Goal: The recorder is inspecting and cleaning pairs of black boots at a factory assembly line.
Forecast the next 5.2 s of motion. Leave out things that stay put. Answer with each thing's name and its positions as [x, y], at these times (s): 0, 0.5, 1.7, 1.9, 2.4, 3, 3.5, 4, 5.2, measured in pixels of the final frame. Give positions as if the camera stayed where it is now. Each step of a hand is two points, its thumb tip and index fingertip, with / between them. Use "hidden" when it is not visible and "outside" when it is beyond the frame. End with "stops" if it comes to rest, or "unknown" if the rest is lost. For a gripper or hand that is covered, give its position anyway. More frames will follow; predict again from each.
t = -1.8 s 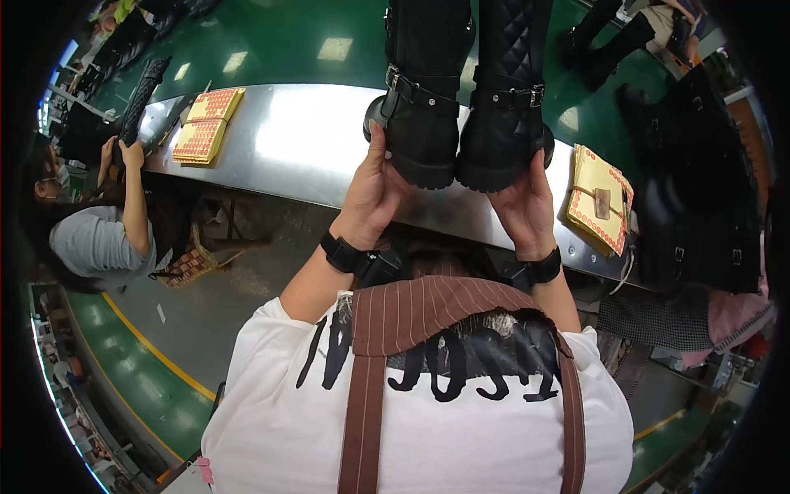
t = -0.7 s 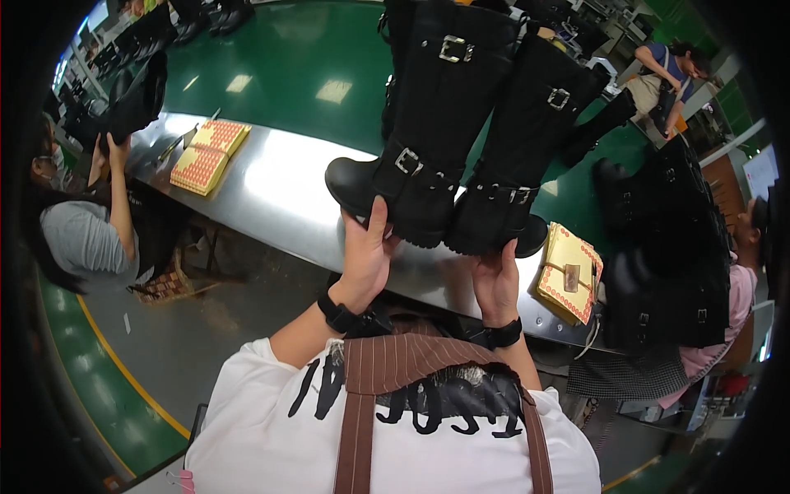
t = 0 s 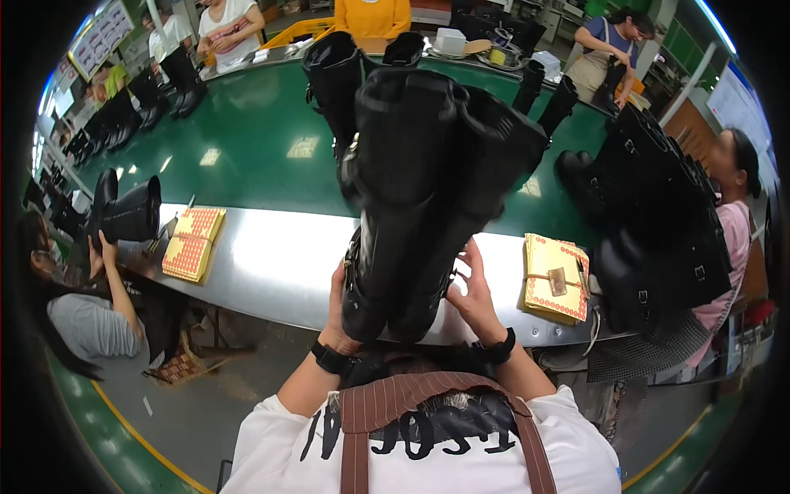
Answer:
black quilted tall boot: [393, 204] [466, 213] [425, 62] stops
black quilted tall boot: [463, 204] [498, 242] [456, 65] stops
black quilted tall boot: [528, 89] [528, 89] [528, 89] [528, 89] [528, 89] [528, 89] [528, 89] [528, 89] [438, 213]
black quilted tall boot: [558, 109] [558, 109] [558, 109] [558, 109] [558, 109] [558, 109] [558, 109] [558, 109] [483, 193]
left hand: [344, 260]/[379, 247] [408, 256]/[430, 254] [324, 250]/[346, 252] [325, 246]/[347, 250] [328, 243]/[349, 246] [328, 244]/[347, 244] [324, 243]/[345, 245] [326, 242]/[346, 244] [449, 269]/[398, 189]
right hand: [443, 284]/[463, 241] [468, 318]/[459, 252] [429, 134]/[437, 121] [425, 169]/[432, 163] [434, 254]/[431, 250] [440, 248]/[436, 245] [434, 248]/[431, 249] [513, 81]/[537, 48] [460, 247]/[508, 159]

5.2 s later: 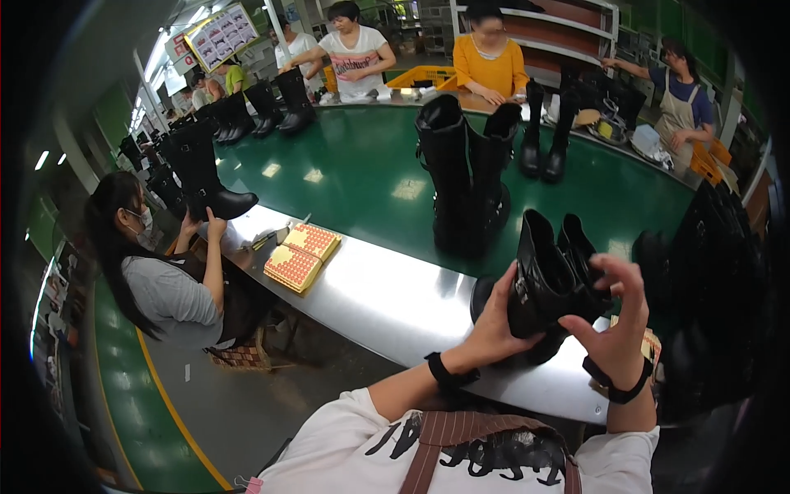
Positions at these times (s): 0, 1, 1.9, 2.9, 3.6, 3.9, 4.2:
black quilted tall boot: [537, 284] [420, 308] [424, 310] [433, 314] [529, 299] [494, 251] [478, 240]
black quilted tall boot: [580, 272] [582, 319] [578, 326] [507, 307] [591, 276] [562, 255] [549, 246]
left hand: [540, 338]/[512, 260] [464, 329]/[483, 323] [453, 347]/[467, 323] [480, 362]/[483, 318] [461, 312]/[486, 310] [443, 310]/[473, 305] [436, 308]/[465, 298]
right hand: [559, 322]/[610, 255] [568, 335]/[549, 328] [566, 354]/[544, 340] [557, 296]/[539, 286] [555, 320]/[525, 316] [572, 320]/[542, 308] [571, 327]/[550, 310]

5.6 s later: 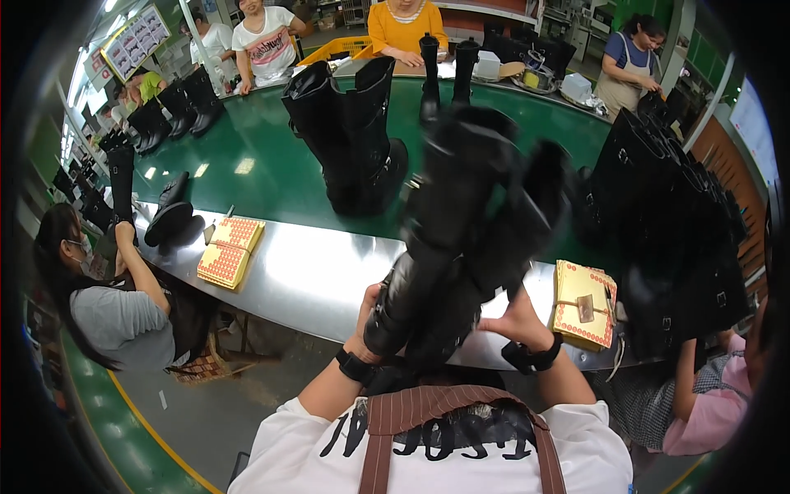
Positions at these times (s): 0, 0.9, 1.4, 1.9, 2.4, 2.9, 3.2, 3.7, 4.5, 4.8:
black quilted tall boot: [438, 228] [520, 88] [492, 102] stops
black quilted tall boot: [500, 253] [550, 96] [528, 106] [519, 109] stops
black quilted tall boot: [611, 179] [611, 179] [611, 179] [611, 179] [607, 178] [539, 206] [440, 215] [376, 229] [388, 255] [366, 279]
black quilted tall boot: hidden hidden [593, 181] [593, 181] [631, 170] [568, 234] [537, 262] [567, 270] [595, 260] [595, 260]
left hand: [377, 282]/[410, 265] [369, 272]/[385, 273] [366, 274]/[382, 276] [364, 268]/[379, 271] [364, 263]/[381, 267] [475, 306]/[435, 213] [455, 289]/[431, 239] [362, 287]/[281, 225] [371, 325]/[366, 323] [334, 381]/[326, 351]
right hand: [465, 332]/[498, 249] [506, 113]/[536, 109] [493, 151]/[504, 133] [511, 174]/[521, 152] [632, 153]/[645, 151] [586, 156]/[617, 158] [532, 253]/[552, 174] [616, 249]/[619, 226] [453, 240]/[479, 181] [468, 235]/[460, 216]

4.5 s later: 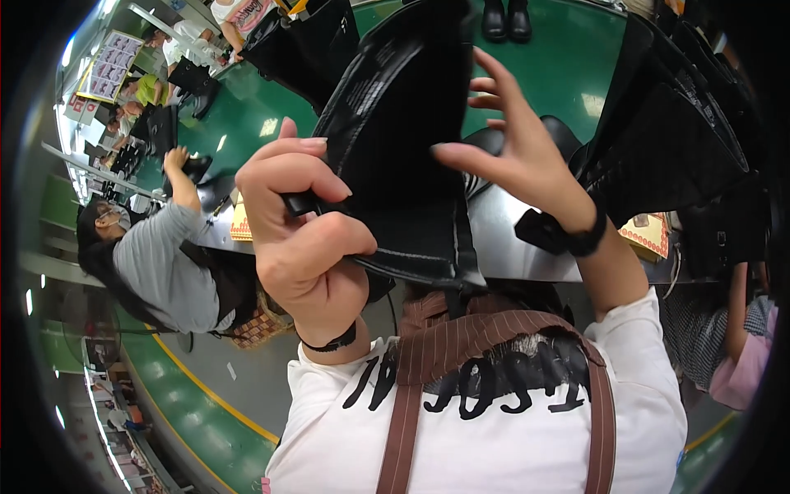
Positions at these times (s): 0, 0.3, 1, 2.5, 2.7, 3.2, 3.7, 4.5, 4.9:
black quilted tall boot: [401, 161] [383, 192] [368, 151] [401, 136] [396, 131] [408, 136] [384, 131] [389, 132] [379, 139]
left hand: [375, 239]/[368, 237] [332, 314]/[325, 279] [369, 162]/[245, 181] [465, 220]/[361, 176] [436, 173]/[346, 155] [431, 180]/[410, 171] [418, 173]/[397, 164] [450, 226]/[430, 202] [442, 219]/[427, 201]
right hand: [471, 129]/[486, 60] [491, 126]/[477, 106] [472, 202]/[475, 201] [457, 55]/[458, 23] [493, 39]/[520, 34] [451, 203]/[465, 196] [456, 200]/[469, 183] [455, 187]/[465, 214] [475, 132]/[505, 185]

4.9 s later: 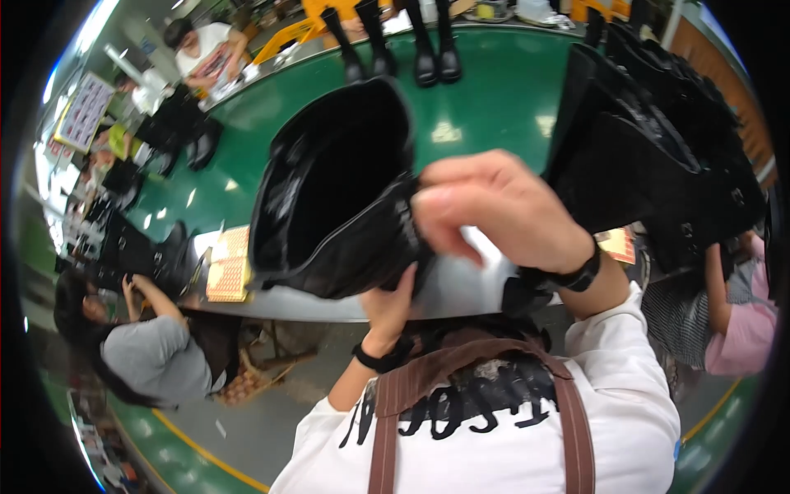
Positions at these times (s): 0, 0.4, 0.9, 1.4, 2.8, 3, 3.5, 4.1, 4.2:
black quilted tall boot: [346, 204] [301, 215] [299, 214] [299, 214] [303, 202] [276, 222] [330, 249] [297, 257] [301, 266]
black quilted tall boot: [611, 154] [611, 154] [595, 182] [593, 176] [513, 150] [498, 162] [514, 189] [553, 187] [556, 199]
left hand: [411, 267]/[395, 252] [371, 261]/[332, 250] [452, 266]/[448, 249] [528, 254]/[523, 258] [380, 265]/[357, 247] [371, 261]/[359, 246] [370, 264]/[394, 244] [398, 273]/[389, 246] [410, 267]/[400, 242]
right hand: [429, 202]/[460, 243] [646, 192]/[686, 136] [660, 154]/[707, 144] [557, 269]/[557, 232] [467, 257]/[467, 226] [456, 241]/[449, 221] [498, 226]/[466, 216] [478, 253]/[467, 241] [457, 259]/[460, 242]

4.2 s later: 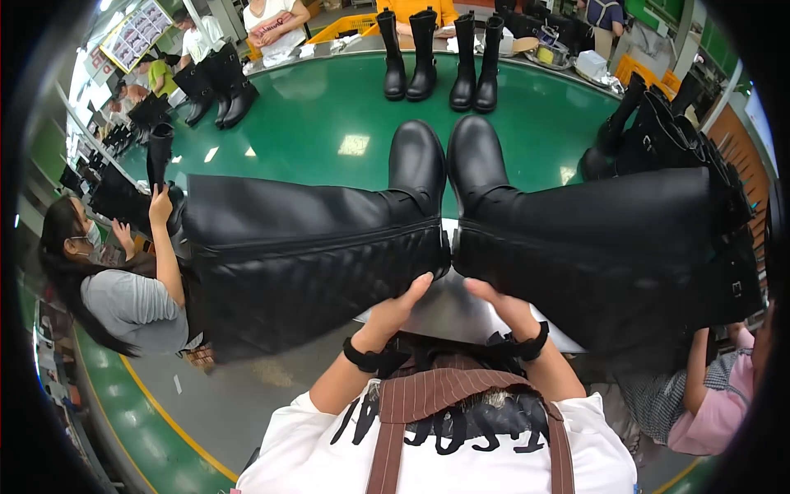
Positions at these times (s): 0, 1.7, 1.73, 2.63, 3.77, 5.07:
black quilted tall boot: [327, 253] [412, 140] [407, 143] [402, 142] hidden [398, 160]
black quilted tall boot: [574, 253] [491, 139] [487, 136] [474, 139] [474, 147] [476, 156]
left hand: [426, 282]/[422, 255] [380, 224]/[409, 213] [378, 224]/[406, 212] [372, 224]/[397, 211] unknown
right hand: [471, 286]/[476, 271] [504, 219]/[475, 213] [506, 218]/[478, 212] [506, 216]/[483, 208] stops

